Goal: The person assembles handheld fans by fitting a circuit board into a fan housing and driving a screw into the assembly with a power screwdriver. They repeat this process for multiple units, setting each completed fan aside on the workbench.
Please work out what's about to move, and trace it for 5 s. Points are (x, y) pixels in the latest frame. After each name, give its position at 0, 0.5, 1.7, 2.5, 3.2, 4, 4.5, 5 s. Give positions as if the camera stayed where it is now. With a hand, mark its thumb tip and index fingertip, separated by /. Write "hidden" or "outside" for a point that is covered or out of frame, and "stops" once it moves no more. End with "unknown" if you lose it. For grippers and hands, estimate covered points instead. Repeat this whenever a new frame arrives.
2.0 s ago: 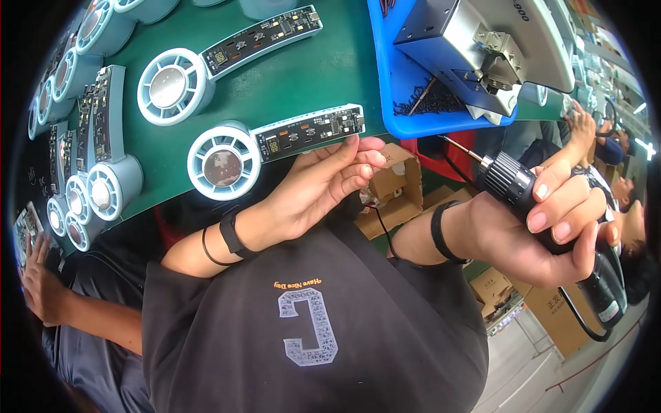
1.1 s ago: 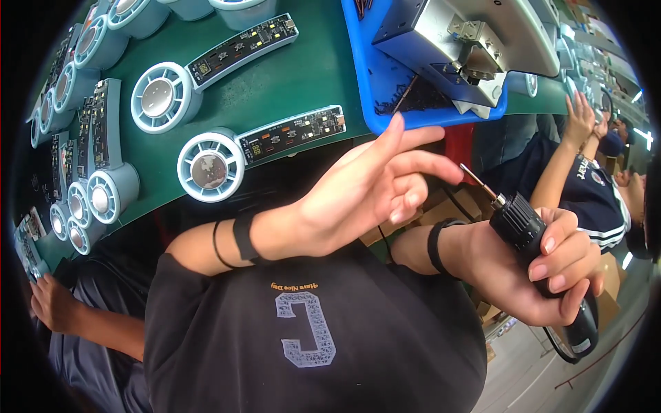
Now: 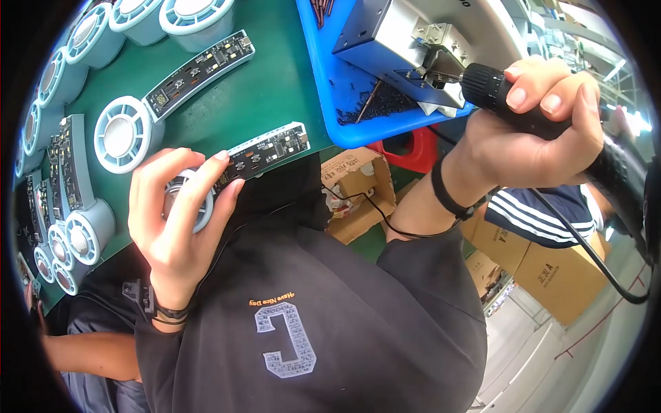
black power screwdriver: (563, 129) (558, 89) (412, 216) (593, 178) (501, 250) (330, 260) (272, 261) (259, 300)
light blue handheld fan: (225, 173) (224, 172) (249, 170) (219, 174) (243, 168) (250, 167) (253, 164) (254, 161)
left hand: (223, 185)/(220, 153) (224, 183)/(220, 159) (252, 174)/(255, 141) (223, 194)/(210, 166) (250, 174)/(212, 144) (254, 169)/(216, 145) (255, 164)/(217, 142) (259, 166)/(216, 141)
right hand: (594, 102)/(560, 112) (585, 99)/(562, 120) (473, 218)/(533, 190) (626, 198)/(618, 183) (571, 318)/(604, 286) unknown

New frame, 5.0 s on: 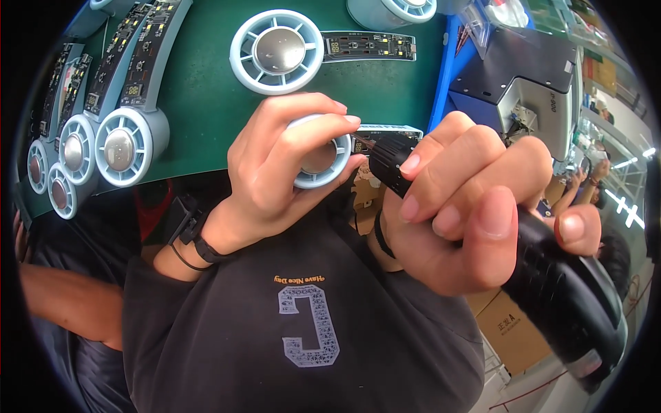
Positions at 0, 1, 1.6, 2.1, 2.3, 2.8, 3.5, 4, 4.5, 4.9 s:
black power screwdriver: (501, 243) (505, 236) (585, 199) (502, 258) (486, 255) (472, 247) (511, 266) (547, 274) (549, 190) (502, 161)
light blue handheld fan: (351, 147) (349, 144) (339, 142) (357, 147) (358, 150) (360, 149) (369, 141) (351, 92) hidden hidden
light blue handheld fan: (322, 49) (322, 49) (322, 49) (322, 49) (322, 49) (322, 49) (322, 49) (358, 56) hidden hidden
left hand: (355, 153)/(353, 120) (355, 156)/(352, 123) (335, 153)/(336, 118) (358, 151)/(365, 118) (349, 157)/(361, 124) (351, 158)/(361, 120) (335, 157)/(358, 128) (331, 116)/(330, 82) unknown
right hand: (508, 214)/(592, 222) (574, 243)/(588, 217) (597, 202)/(602, 196) (558, 299)/(595, 261) (537, 302)/(579, 270) (521, 278)/(581, 255) (543, 256)/(568, 235) (554, 261)/(576, 245) (526, 169)/(560, 137) (453, 131)/(513, 90)

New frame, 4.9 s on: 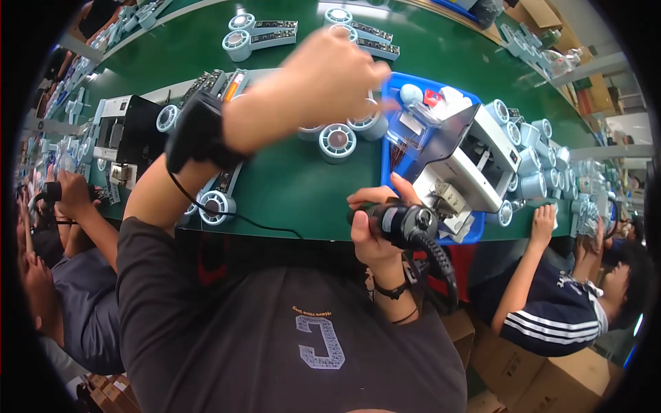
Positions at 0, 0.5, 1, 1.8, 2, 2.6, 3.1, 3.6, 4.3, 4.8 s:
black power screwdriver: (395, 223) (494, 310) (517, 243) (438, 249) (426, 228) (409, 215) (404, 212) (407, 212) (403, 220) (392, 227)
light blue handheld fan: (370, 120) (378, 136) (366, 203) (307, 189) (304, 187) (308, 191) (306, 195) (305, 196) stops
left hand: (374, 113)/(363, 80) (377, 129)/(378, 108) (312, 219)/(331, 202) (308, 214)/(319, 198) (307, 212)/(319, 194) (307, 212)/(318, 192) (308, 216)/(322, 198) stops
right hand: (351, 212)/(391, 176) (515, 354)/(556, 289) (530, 244)/(552, 209) (480, 305)/(494, 211) (478, 272)/(469, 180) (452, 266)/(427, 176) (449, 253)/(421, 155) (444, 251)/(435, 151) (426, 280)/(427, 185) (408, 278)/(434, 180)

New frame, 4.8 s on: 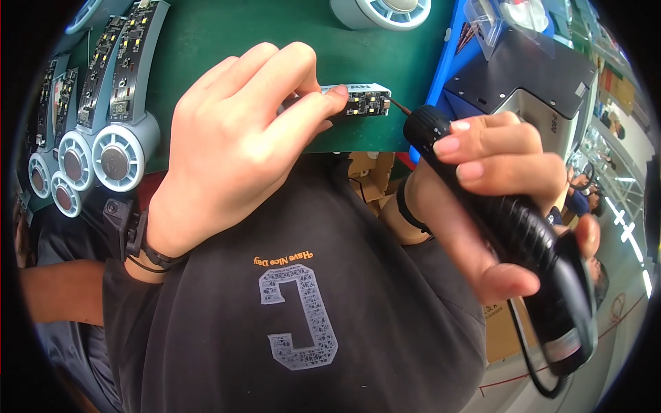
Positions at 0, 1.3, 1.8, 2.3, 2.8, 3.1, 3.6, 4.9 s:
black power screwdriver: (506, 217) (532, 266) (567, 227) (579, 214) (497, 264) (495, 246) (489, 253) (574, 230)
left hand: (304, 116)/(331, 90) (306, 120)/(334, 100) (299, 118)/(341, 95) (305, 113)/(333, 89) (308, 113)/(336, 90) (309, 116)/(335, 91) (307, 116)/(333, 91) (317, 112)/(346, 94)
right hand: (524, 330)/(610, 236) (565, 322)/(595, 285) (595, 251)/(590, 216) (599, 212)/(614, 192) (532, 312)/(573, 266) (528, 274)/(581, 229) (521, 286)/(575, 246) (595, 227)/(600, 214)

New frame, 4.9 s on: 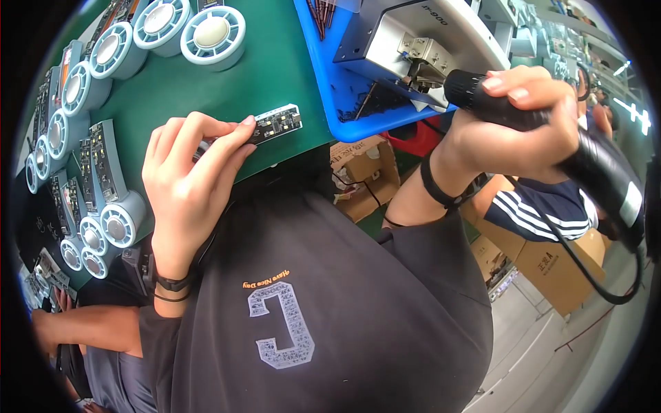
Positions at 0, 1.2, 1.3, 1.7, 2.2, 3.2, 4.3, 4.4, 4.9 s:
black power screwdriver: (553, 129) (525, 69) (495, 118) (330, 205) (264, 206) (302, 154) (410, 237) (359, 243) (269, 236)
light blue handheld fan: (240, 134) (227, 144) (226, 145) (230, 143) (228, 142) (225, 141) (235, 140) stops
left hand: (241, 144)/(248, 121) (249, 148)/(212, 112) (248, 145)/(210, 110) (255, 146)/(220, 109) (255, 147)/(221, 112) (249, 146)/(218, 116) (250, 146)/(225, 107) (250, 146)/(228, 108) (252, 144)/(230, 113)
right hand: (574, 110)/(575, 92) (532, 48)/(519, 25) (524, 97)/(497, 66) (416, 285)/(369, 223) (305, 248)/(271, 182) (301, 115)/(341, 8) (450, 242)/(552, 184) (406, 256)/(524, 225) (293, 226)/(259, 150)

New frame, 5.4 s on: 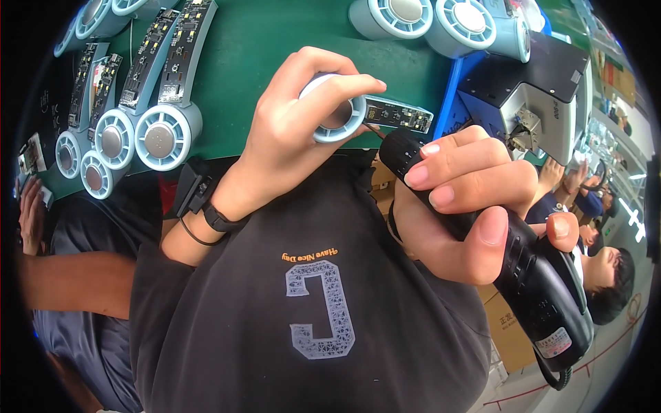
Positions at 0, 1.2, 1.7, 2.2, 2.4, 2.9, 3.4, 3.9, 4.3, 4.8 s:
black power screwdriver: (491, 235) (519, 268) (566, 236) (586, 210) (577, 196) (537, 217) (540, 203) (537, 195) (583, 236) (588, 199)
light blue handheld fan: (366, 109) (338, 54) (321, 41) stops
light blue handheld fan: (175, 101) (175, 101) (173, 116) (247, 135) (335, 129) (348, 117) stops
left hand: (364, 121)/(380, 86) (327, 81)/(350, 52) (183, 125)/(180, 93) (229, 154)/(239, 149) (306, 159)/(337, 140) (344, 131)/(354, 118) (340, 129)/(353, 117) (347, 125)/(358, 117) (341, 127)/(357, 117) (339, 126)/(354, 115)
right hand: (497, 234)/(581, 214) (542, 293)/(577, 270) (586, 242)/(597, 221) (591, 192)/(614, 190) (580, 178)/(609, 163) (554, 203)/(592, 177) (527, 170)/(578, 153) (536, 151)/(547, 139) (601, 225)/(593, 218) (596, 180)/(612, 173)

